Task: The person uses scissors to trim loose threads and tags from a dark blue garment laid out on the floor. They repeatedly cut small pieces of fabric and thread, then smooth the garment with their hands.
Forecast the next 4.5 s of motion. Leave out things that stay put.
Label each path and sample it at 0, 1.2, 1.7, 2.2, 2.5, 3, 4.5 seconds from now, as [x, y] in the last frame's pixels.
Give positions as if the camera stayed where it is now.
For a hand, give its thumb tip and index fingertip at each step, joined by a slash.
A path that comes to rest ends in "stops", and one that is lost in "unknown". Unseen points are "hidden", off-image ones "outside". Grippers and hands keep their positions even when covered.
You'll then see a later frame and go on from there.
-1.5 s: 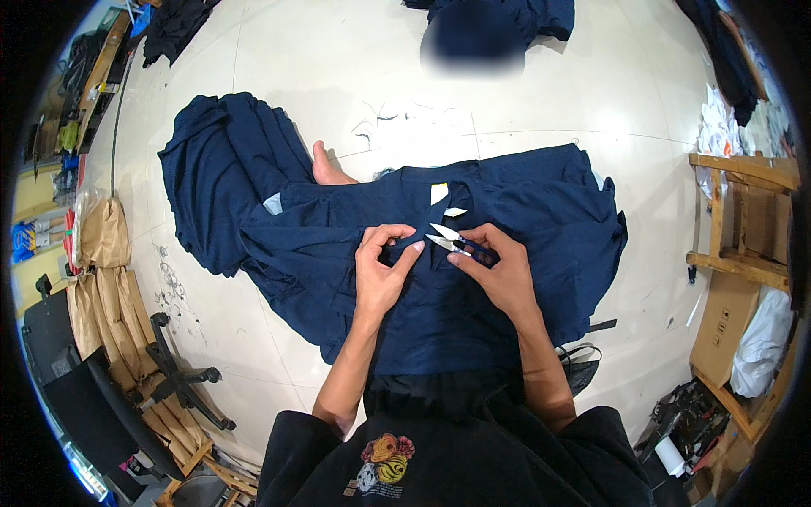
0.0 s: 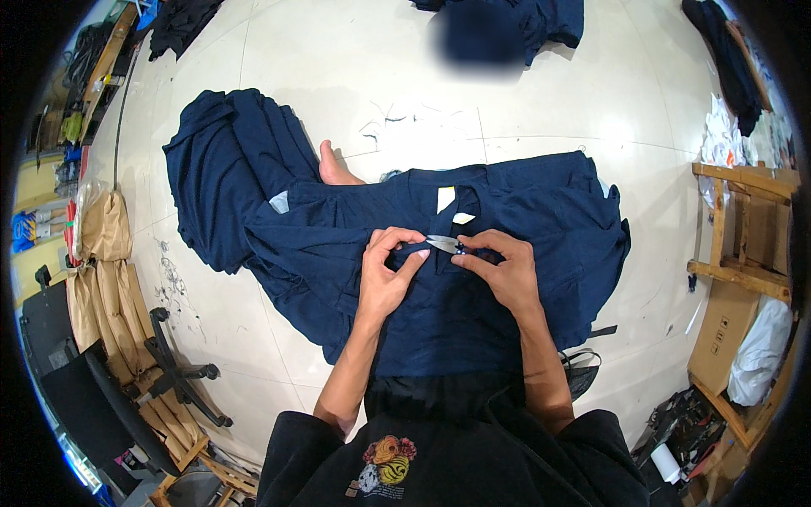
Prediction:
blue-handled thread snips: [456, 246] [519, 212] [539, 327] [547, 334] [550, 335] [613, 317] [568, 185]
navy blue shirt: [437, 281] [456, 273] [460, 343] [458, 348] [450, 344] [409, 327] [409, 327]
left hand: [426, 254]/[421, 242] [428, 230]/[408, 207] [388, 335]/[384, 326] [394, 337]/[386, 325] [392, 344]/[383, 334] [400, 366]/[400, 338] [498, 277]/[499, 237]
right hand: [458, 260]/[463, 242] [487, 217]/[517, 205] [540, 321]/[546, 311] [538, 323]/[551, 321] [543, 333]/[550, 317] [588, 310]/[588, 299] [577, 170]/[540, 175]

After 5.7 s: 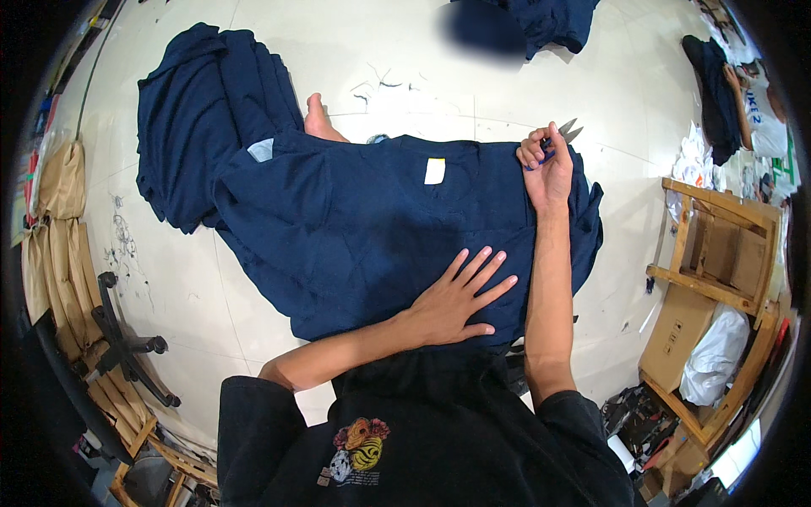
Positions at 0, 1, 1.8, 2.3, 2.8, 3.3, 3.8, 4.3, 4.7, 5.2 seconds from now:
blue-handled thread snips: [555, 141] [545, 134] [516, 208] [535, 177] [519, 180] [508, 193] [506, 206] [503, 205] [518, 193] [526, 189]
navy blue shirt: [428, 208] [437, 198] [453, 208] [455, 206] [455, 204] [455, 207] [457, 207] stops
left hand: [497, 320]/[512, 271] [487, 120]/[469, 127] [481, 181]/[470, 154] [484, 183]/[474, 148] [488, 184]/[475, 149] [490, 182]/[489, 169] [483, 169]/[478, 172] [485, 172]/[481, 173] [493, 186]/[485, 155] [492, 191]/[485, 153]
right hand: [553, 127]/[540, 136] [533, 132]/[538, 135] [504, 204]/[505, 194] [513, 168]/[518, 168] [497, 177]/[506, 170] [493, 183]/[498, 179] [519, 195]/[494, 215] [518, 193]/[493, 215] [536, 191]/[505, 201] [506, 172]/[509, 170]

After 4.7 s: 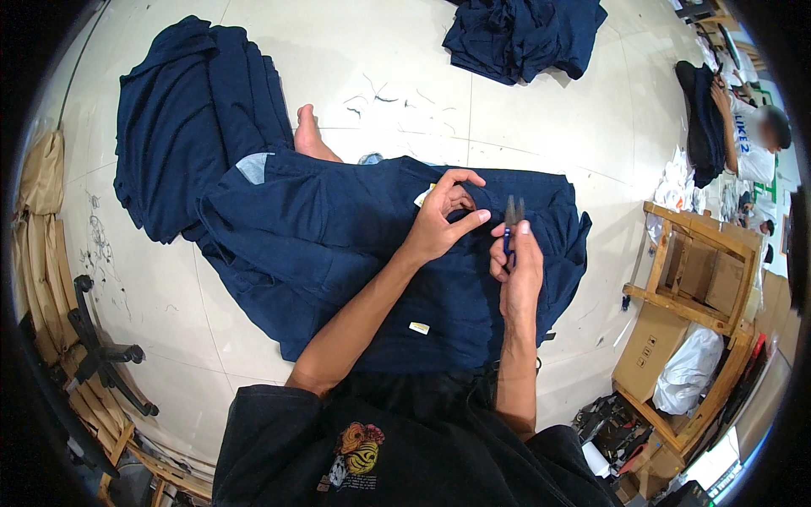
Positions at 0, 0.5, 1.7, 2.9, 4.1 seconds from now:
blue-handled thread snips: [512, 226] [520, 221] [485, 228] [531, 193] [510, 178]
navy blue shirt: [456, 245] [458, 245] [453, 240] [437, 226] [439, 228]
left hand: [488, 216]/[481, 184] [486, 220]/[481, 182] [474, 195]/[464, 203] [473, 138]/[463, 161] [488, 189]/[485, 182]
right hand: [530, 225]/[499, 232] [501, 203]/[503, 201] [499, 215]/[481, 243] [509, 191]/[505, 191] [491, 173]/[496, 170]

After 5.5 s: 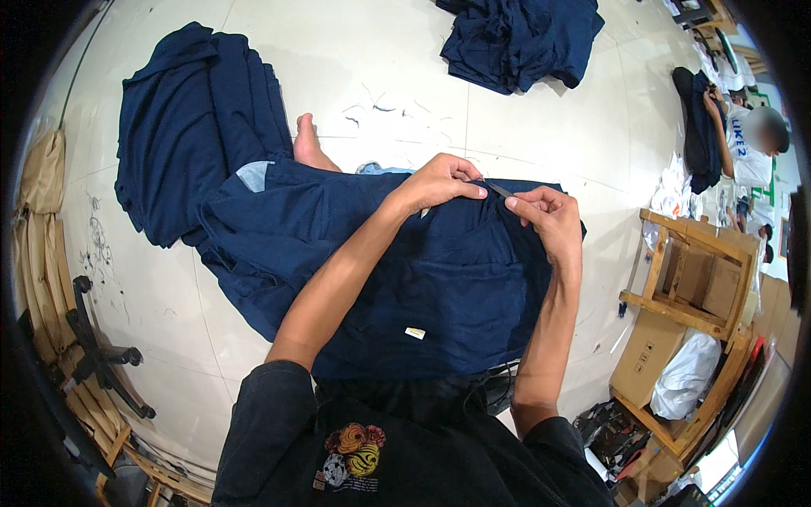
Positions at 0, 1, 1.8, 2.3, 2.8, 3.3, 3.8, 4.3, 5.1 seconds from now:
blue-handled thread snips: [511, 196] [508, 196] [505, 197] [502, 195] [514, 193] [518, 186] [506, 194] [488, 182] [510, 187]
left hand: [484, 196]/[481, 188] [484, 198]/[481, 189] [485, 201]/[482, 191] [486, 202]/[482, 192] [486, 201]/[482, 194] [488, 201]/[482, 192] [474, 168]/[459, 169] [479, 165]/[462, 164] [477, 196]/[471, 188]
right hand: [510, 203]/[517, 203] [509, 202]/[515, 203] [506, 202]/[514, 202] [501, 202]/[509, 200] [511, 201]/[518, 198] [510, 191]/[517, 189] [502, 199]/[510, 198] [486, 188]/[495, 188] [489, 191]/[495, 188]

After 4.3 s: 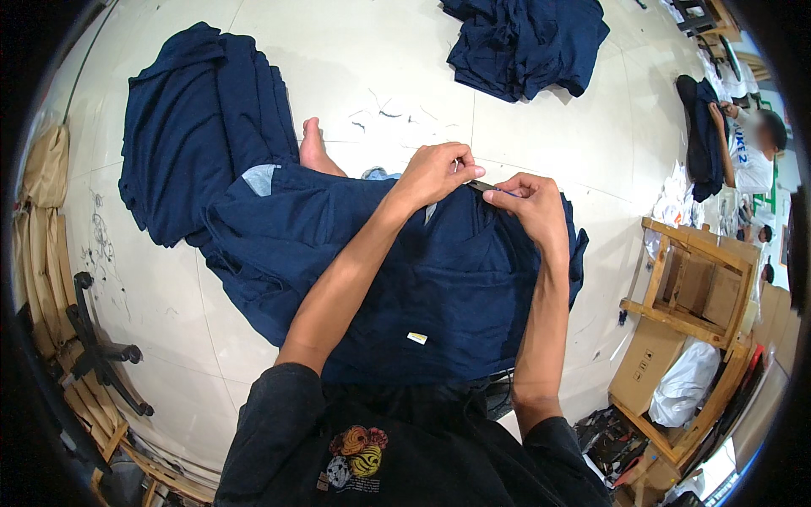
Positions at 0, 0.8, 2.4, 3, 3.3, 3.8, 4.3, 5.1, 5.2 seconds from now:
blue-handled thread snips: [493, 190] [515, 196] [510, 203] [510, 203] [511, 203] [511, 200] [524, 193] [545, 244] [545, 244]
left hand: [484, 173]/[468, 171] [482, 204]/[476, 196] [484, 197]/[480, 199] [483, 199]/[481, 201] [482, 200]/[481, 202] [484, 200]/[480, 201] [407, 102]/[424, 113] [448, 206]/[446, 183] [447, 207]/[442, 186]
right hand: [490, 196]/[500, 196] [494, 199]/[499, 196] [506, 205]/[514, 205] [506, 205]/[512, 204] [507, 205]/[515, 203] [504, 204]/[512, 202] [523, 197]/[525, 195] [520, 253]/[534, 254] [524, 253]/[537, 257]

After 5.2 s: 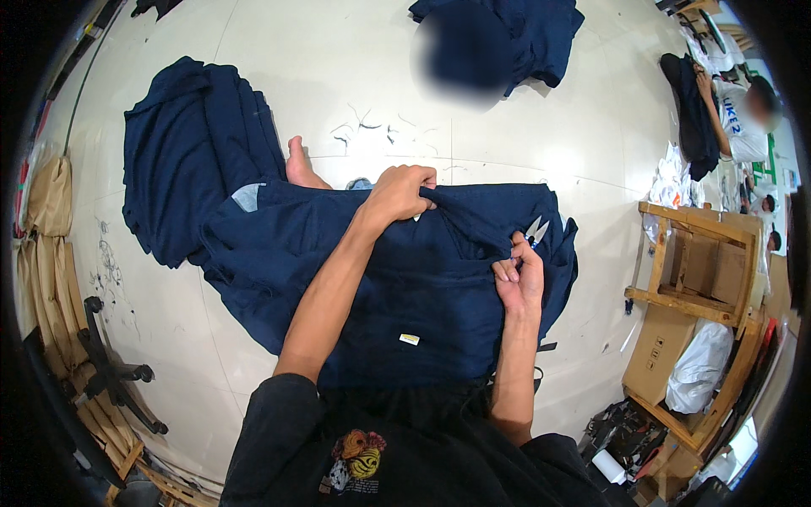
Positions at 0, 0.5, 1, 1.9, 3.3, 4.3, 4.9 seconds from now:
blue-handled thread snips: [531, 237] [461, 275] [440, 266] [433, 182] [420, 182] [414, 190] [414, 196]
navy blue shirt: [426, 246] [430, 251] [418, 249] [401, 250] stops
left hand: [432, 210]/[425, 190] [431, 192]/[445, 221] [400, 181]/[419, 206] [368, 169]/[352, 182] [394, 164]/[381, 185] [393, 161]/[375, 176] [372, 176]/[354, 181]
right hand: [511, 248]/[524, 251] [448, 259]/[460, 262] [430, 268]/[447, 269] [410, 179]/[424, 195] [403, 182]/[415, 184] [408, 189]/[421, 193] [409, 197]/[418, 199]

